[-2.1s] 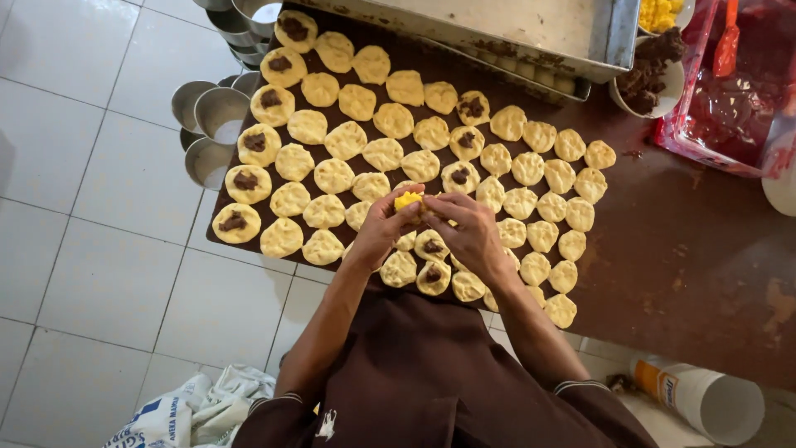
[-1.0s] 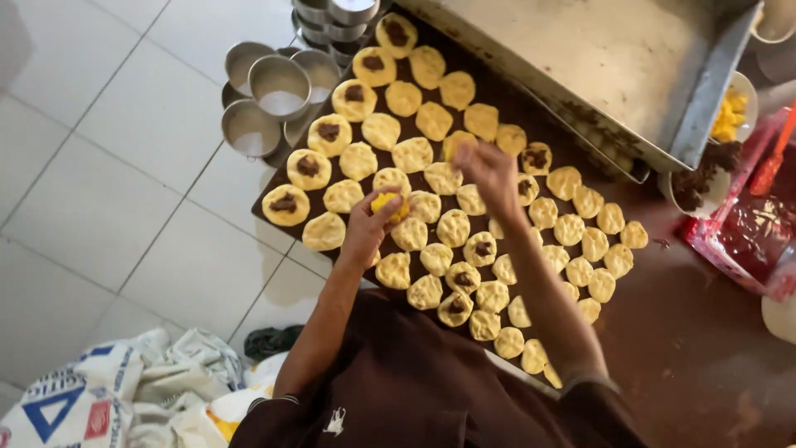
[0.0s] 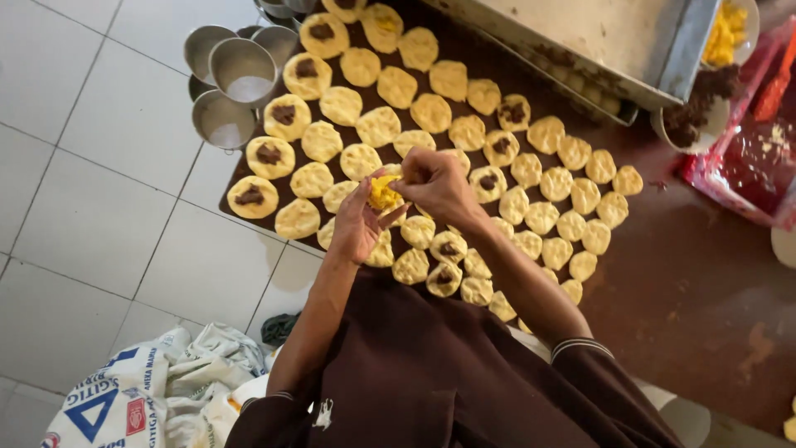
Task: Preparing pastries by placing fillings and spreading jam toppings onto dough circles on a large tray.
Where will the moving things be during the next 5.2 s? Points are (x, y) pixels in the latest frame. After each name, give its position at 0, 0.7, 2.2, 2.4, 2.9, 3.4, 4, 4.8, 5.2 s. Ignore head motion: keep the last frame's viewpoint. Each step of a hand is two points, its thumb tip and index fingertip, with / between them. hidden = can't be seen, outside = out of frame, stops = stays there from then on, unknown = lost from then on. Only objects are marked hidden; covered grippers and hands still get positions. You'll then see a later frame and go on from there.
lump of yellow filling: (384, 192) (391, 204) (353, 202) (371, 219) (353, 199) (345, 197) (399, 203) (325, 201) (331, 199)
left hand: (362, 183)/(383, 173) (384, 196)/(398, 187) (351, 197)/(360, 180) (363, 199)/(373, 191) (334, 190)/(348, 181) (334, 204)/(338, 178) (403, 211)/(404, 189) (300, 199)/(319, 182) (315, 197)/(325, 180)
right hand: (395, 183)/(410, 174) (401, 210)/(398, 197) (364, 216)/(355, 193) (380, 208)/(371, 192) (382, 129)/(375, 120) (357, 115)/(345, 103) (415, 217)/(412, 198) (326, 126)/(325, 117) (353, 163)/(349, 150)

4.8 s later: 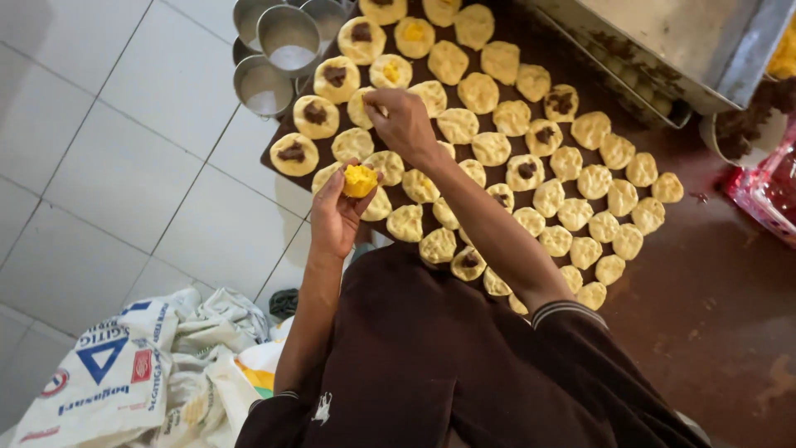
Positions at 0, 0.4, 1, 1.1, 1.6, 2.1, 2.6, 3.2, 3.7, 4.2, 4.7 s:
lump of yellow filling: (359, 180) (366, 178) (417, 182) (413, 183) (331, 191) (383, 189) (413, 205) (282, 208) (354, 190) (455, 221) (486, 242)
left hand: (336, 175)/(355, 162) (351, 174)/(361, 159) (414, 186)/(416, 172) (407, 186)/(409, 171) (313, 199)/(322, 172) (365, 190)/(373, 172) (407, 210)/(411, 191) (272, 211)/(271, 197) (345, 192)/(343, 176) (438, 209)/(448, 199) (474, 240)/(481, 229)
right hand: (368, 106)/(368, 97) (392, 144)/(390, 131) (428, 197)/(425, 180) (425, 195)/(423, 180) (350, 142)/(343, 131) (391, 213)/(383, 168) (424, 219)/(421, 202) (333, 186)/(325, 175) (362, 223)/(365, 184) (457, 233)/(474, 208) (490, 265)/(506, 238)

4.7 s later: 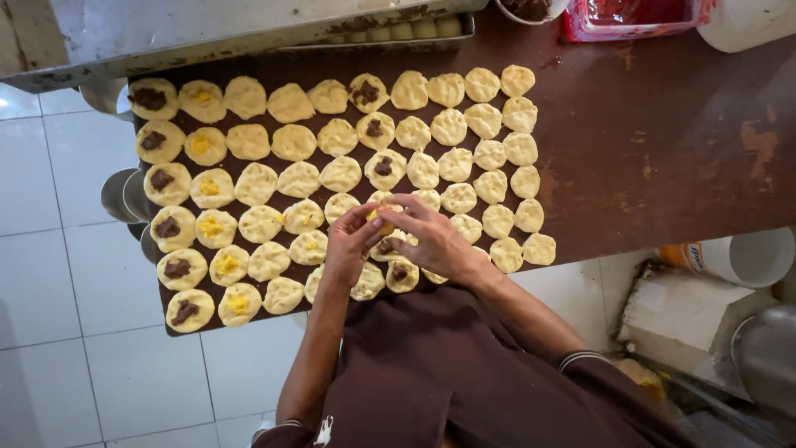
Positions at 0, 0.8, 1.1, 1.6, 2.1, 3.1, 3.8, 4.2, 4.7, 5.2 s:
lump of yellow filling: (381, 220) (349, 230) (356, 233) (391, 225) (373, 226) (403, 238) (383, 219) (390, 221) (400, 226) (382, 219)
left hand: (378, 221)/(379, 207) (339, 235)/(338, 221) (346, 235)/(348, 220) (394, 230)/(394, 214) (371, 229)/(367, 211) (401, 236)/(401, 230) (371, 222)/(373, 211) (388, 225)/(390, 211) (400, 230)/(401, 221) (364, 217)/(373, 209)
right hand: (388, 242)/(378, 212) (414, 76)/(412, 67) (388, 168)/(392, 162) (408, 236)/(399, 219) (424, 123)/(422, 114) (417, 237)/(412, 226) (420, 204)/(414, 183) (400, 232)/(397, 214) (410, 239)/(405, 226) (447, 197)/(439, 187)

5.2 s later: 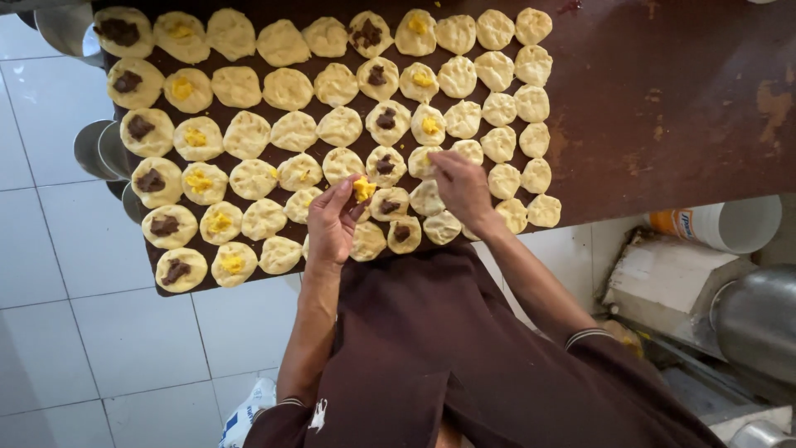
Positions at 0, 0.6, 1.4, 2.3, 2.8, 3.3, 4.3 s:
lump of yellow filling: (363, 189) (388, 196) hidden hidden hidden hidden hidden
left hand: (344, 186)/(355, 178) (380, 193)/(382, 185) (368, 191)/(373, 168) (346, 157)/(324, 134) (342, 167)/(330, 153) (348, 168)/(341, 154) (322, 225)/(319, 207)
right hand: (434, 168)/(427, 157) (381, 212)/(384, 184) (427, 205)/(422, 188) outside unknown

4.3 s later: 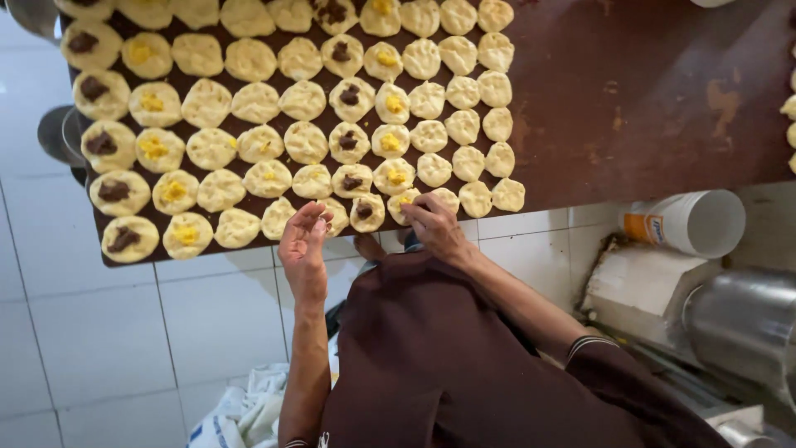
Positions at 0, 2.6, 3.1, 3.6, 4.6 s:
left hand: (320, 224)/(317, 206) (433, 152)/(414, 139) (448, 147)/(432, 132) (439, 163)/(419, 150) (347, 205)/(325, 200)

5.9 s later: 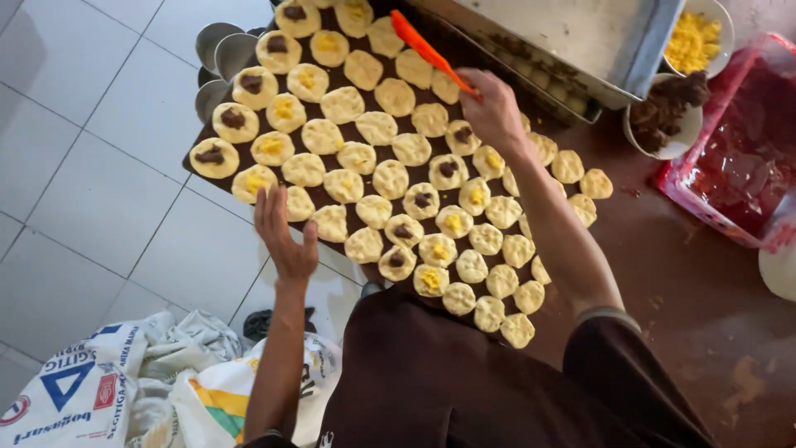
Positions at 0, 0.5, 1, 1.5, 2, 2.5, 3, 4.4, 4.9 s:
orange spatula: (430, 53) (410, 53) (392, 95) (364, 134) (346, 148) (328, 175) (322, 211) outside (774, 177)
left hand: (312, 220)/(279, 190) (354, 187)/(333, 156) (369, 203)/(332, 171) (354, 221)/(312, 193) (351, 233)/(302, 203) (341, 252)/(293, 220) (305, 254)/(272, 232) (546, 255)/(536, 212) (630, 283)/(615, 245)
right hand: (460, 93)/(461, 71) (447, 90)/(442, 67) (430, 114)/(415, 102) (416, 144)/(389, 136) (389, 158)/(368, 152) (373, 172)/(350, 175) (372, 206)/(341, 203) (766, 270)/(777, 251) outside

